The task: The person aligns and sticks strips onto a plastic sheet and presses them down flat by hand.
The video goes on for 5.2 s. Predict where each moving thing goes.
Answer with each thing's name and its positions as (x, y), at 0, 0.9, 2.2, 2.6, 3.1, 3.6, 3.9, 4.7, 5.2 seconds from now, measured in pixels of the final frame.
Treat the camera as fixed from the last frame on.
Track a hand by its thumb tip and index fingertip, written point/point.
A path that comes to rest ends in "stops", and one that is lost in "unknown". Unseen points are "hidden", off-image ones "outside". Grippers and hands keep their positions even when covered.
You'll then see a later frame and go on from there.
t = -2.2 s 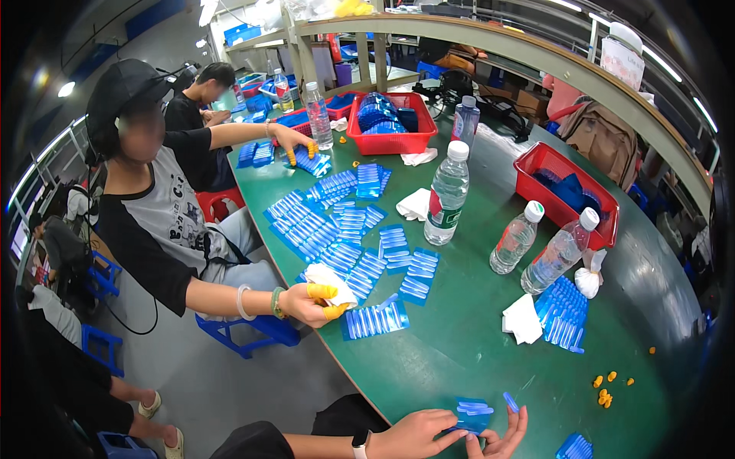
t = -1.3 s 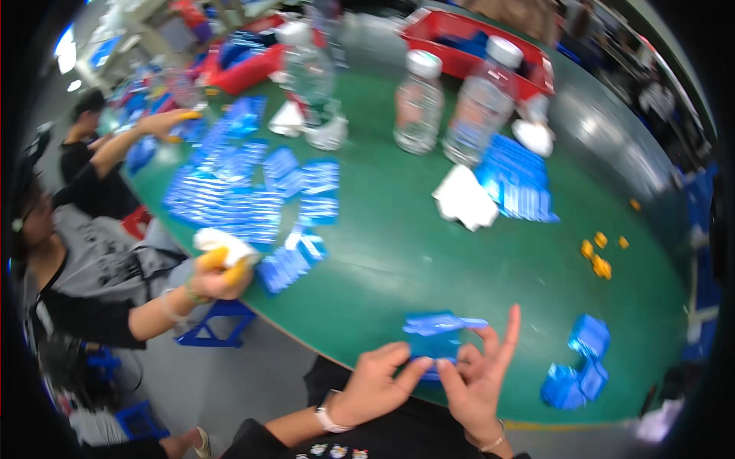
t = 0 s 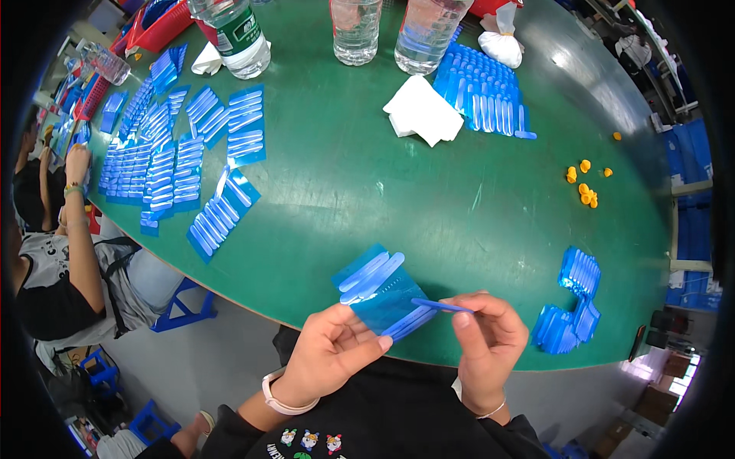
translucent blue plastic sheet: (385, 294) (377, 293) (377, 289) (376, 290) (380, 291) (379, 297) (377, 307) (382, 307) (398, 309)
blue adhesive strip: (442, 306) (393, 319) (393, 315) (397, 313) (397, 319) (400, 319) hidden hidden hidden
blue adhesive strip: (378, 278) (383, 277) (389, 280) (390, 283) (394, 288) (392, 296) (387, 305) (391, 301) (435, 234)
blue adhesive strip: hidden (365, 283) (368, 287) (367, 290) (369, 294) (369, 304) hidden hidden hidden
left hand: (387, 340)/(384, 312) (385, 340)/(389, 302) (379, 322)/(383, 307) (376, 324)/(376, 312) (379, 329)/(377, 307) (389, 329)/(377, 288) (385, 333)/(379, 302) (368, 301)/(383, 295) (383, 310)/(401, 307)
right hand: (450, 319)/(459, 299) (418, 306)/(414, 304) (412, 310)/(411, 301) (418, 311)/(442, 288) (408, 322)/(408, 315) (405, 323)/(409, 318) (400, 337)/(408, 332) (408, 307)/(416, 296) (410, 312)/(450, 248)

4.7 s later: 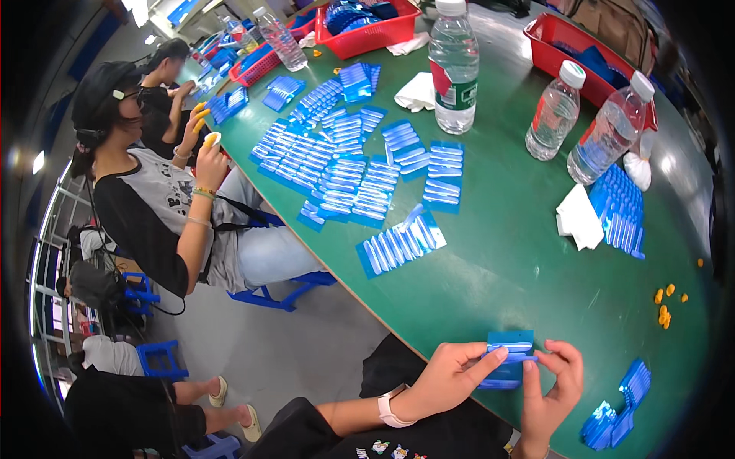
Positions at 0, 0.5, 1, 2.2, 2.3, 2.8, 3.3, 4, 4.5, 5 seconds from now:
blue adhesive strip: (516, 358) (566, 316) (574, 322) (519, 372) (519, 372) (519, 369) (515, 374) hidden hidden hidden
left hand: (503, 353)/(510, 352) (513, 362)/(520, 365) (492, 356)/(504, 357) (500, 378)/(505, 368) (500, 377)/(504, 370) (498, 372)/(496, 368) (498, 376)/(500, 368) (494, 365)/(504, 352) (488, 350)/(496, 350) (492, 347)/(496, 368)
right hand: (526, 366)/(535, 359) (528, 370)/(570, 329) (539, 365)/(578, 335) (535, 373)/(539, 369) (535, 373)/(539, 369) (534, 372)/(552, 360) (527, 376)/(532, 373) (512, 372)/(538, 357) (507, 371)/(529, 363) (531, 384)/(537, 381)

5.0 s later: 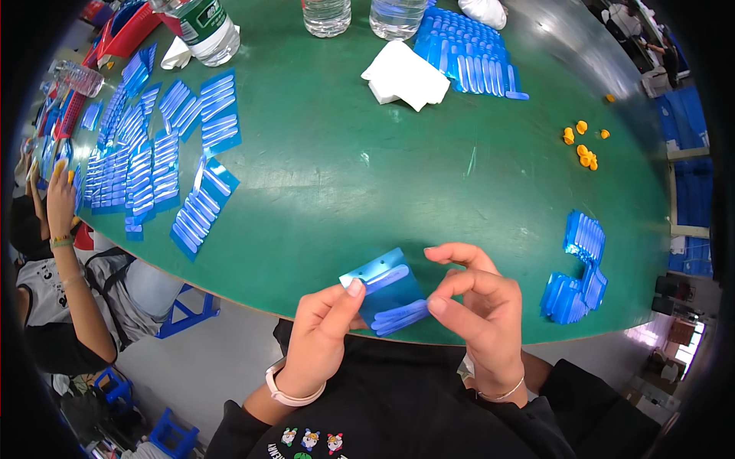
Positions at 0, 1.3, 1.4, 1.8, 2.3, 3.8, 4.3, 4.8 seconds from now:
translucent blue plastic sheet: (385, 291) (384, 296) (381, 294) (401, 309) (375, 277) (211, 257) (267, 255) (327, 277)
blue adhesive strip: (402, 310) (391, 297) (388, 295) hidden hidden hidden hidden hidden
blue adhesive strip: (200, 174) (200, 174) (200, 174) (200, 174) (200, 174) (169, 189) (302, 264) (350, 287)
left hand: (349, 282)/(374, 302) (378, 306)/(391, 290) (374, 302)/(388, 288) (385, 308)/(389, 302) (367, 300)/(369, 283) (193, 256)/(206, 234) (265, 294)/(268, 240) (327, 327)/(325, 260)
right hand: (427, 307)/(433, 301) (412, 291)/(417, 287) (409, 290)/(413, 286) (411, 300)/(419, 290) (389, 289)/(398, 283) (190, 170)/(198, 161) (341, 265)/(345, 257) (386, 280)/(391, 275)

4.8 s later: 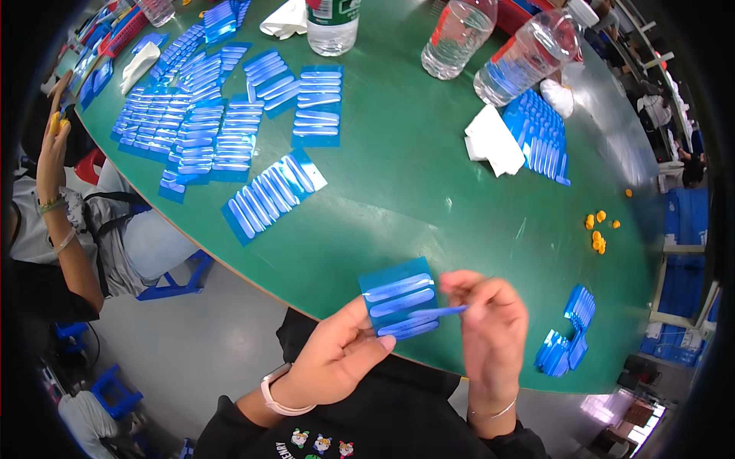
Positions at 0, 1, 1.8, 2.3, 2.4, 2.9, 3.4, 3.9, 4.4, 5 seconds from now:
translucent blue plastic sheet: (400, 298) (428, 313) (430, 314) (428, 313) (425, 312) (430, 315) (428, 316) (430, 308) (422, 295) (445, 371)
blue adhesive strip: (438, 312) (479, 320) (441, 322) (437, 324) (434, 323) (440, 322) (439, 324) (439, 318) hidden hidden
left hand: (388, 343)/(402, 284) (424, 351)/(427, 284) (420, 334)/(430, 309) (417, 330)/(427, 315) (415, 331)/(425, 314) (417, 333)/(430, 313) (418, 329)/(431, 314) (415, 328)/(424, 317) (401, 308)/(408, 309) (416, 379)/(423, 356)
right hand: (463, 311)/(466, 308) (482, 322)/(489, 285) (457, 321)/(467, 302) (452, 325)/(462, 311) (449, 327)/(463, 309) (476, 318)/(487, 299) (459, 317)/(453, 313) (461, 315)/(460, 313) (445, 336)/(442, 322) (469, 366)/(458, 334)

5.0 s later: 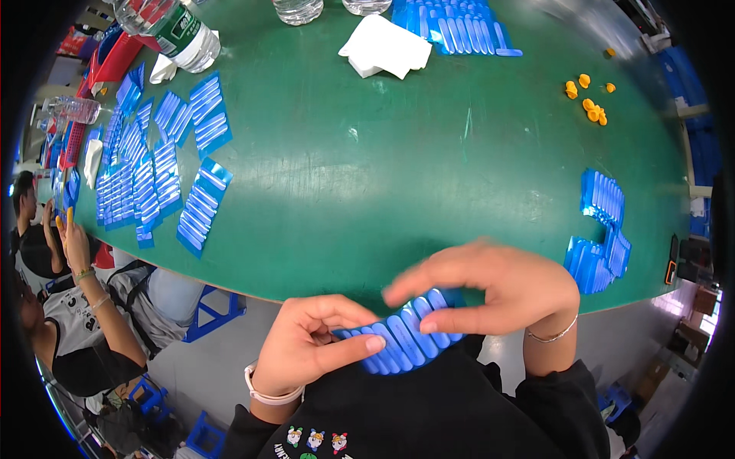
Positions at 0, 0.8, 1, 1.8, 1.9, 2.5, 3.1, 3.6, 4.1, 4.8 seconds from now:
translucent blue plastic sheet: (402, 333) (424, 306) (415, 288) (406, 300) (405, 301) (430, 286) (405, 252) (389, 282) (393, 311) (413, 306)
left hand: (375, 346)/(377, 317) (389, 335)/(392, 330) (390, 325)/(391, 321) (384, 302)/(377, 296) (385, 301)/(378, 294) (410, 292)/(401, 283) (378, 261)/(368, 254) (370, 296)/(362, 289) (370, 322)/(364, 322) (397, 310)/(389, 304)
right hand: (427, 322)/(397, 284) (429, 296)/(415, 244) (428, 312)/(434, 237) (415, 304)/(415, 302) (414, 302)/(412, 299) (447, 294)/(429, 281) (437, 254)/(408, 244) (409, 285)/(386, 272) (426, 307)/(419, 316) (431, 304)/(437, 304)

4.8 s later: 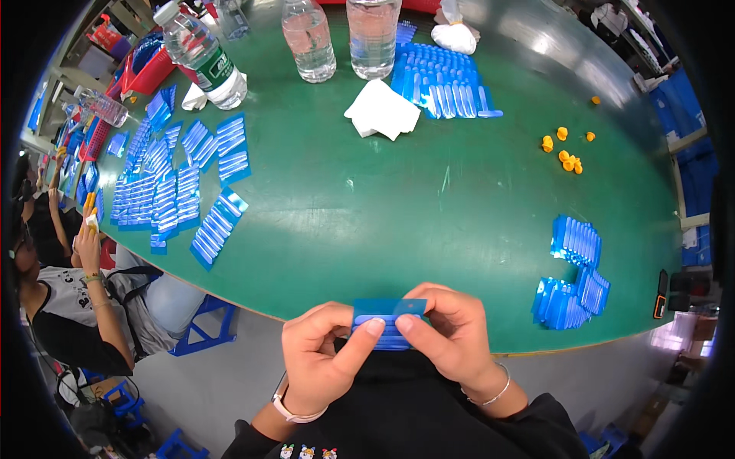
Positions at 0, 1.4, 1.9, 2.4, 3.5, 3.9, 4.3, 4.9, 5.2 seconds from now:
translucent blue plastic sheet: (387, 324) (393, 281) (391, 282) (387, 282) (390, 279) (388, 283) (390, 284) (405, 280) (397, 276)
left hand: (373, 326)/(367, 320) (382, 306)/(383, 269) (375, 309)/(382, 269) (371, 303)/(371, 269) (380, 304)/(371, 269) (377, 299)/(372, 273) unknown
right hand: (401, 322)/(407, 324) (413, 301)/(408, 267) (411, 301)/(407, 265) (402, 296)/(395, 260) (412, 269)/(413, 249) (402, 278)/(407, 263) (402, 278)/(405, 266) (414, 278)/(418, 266) (409, 275)/(416, 267)

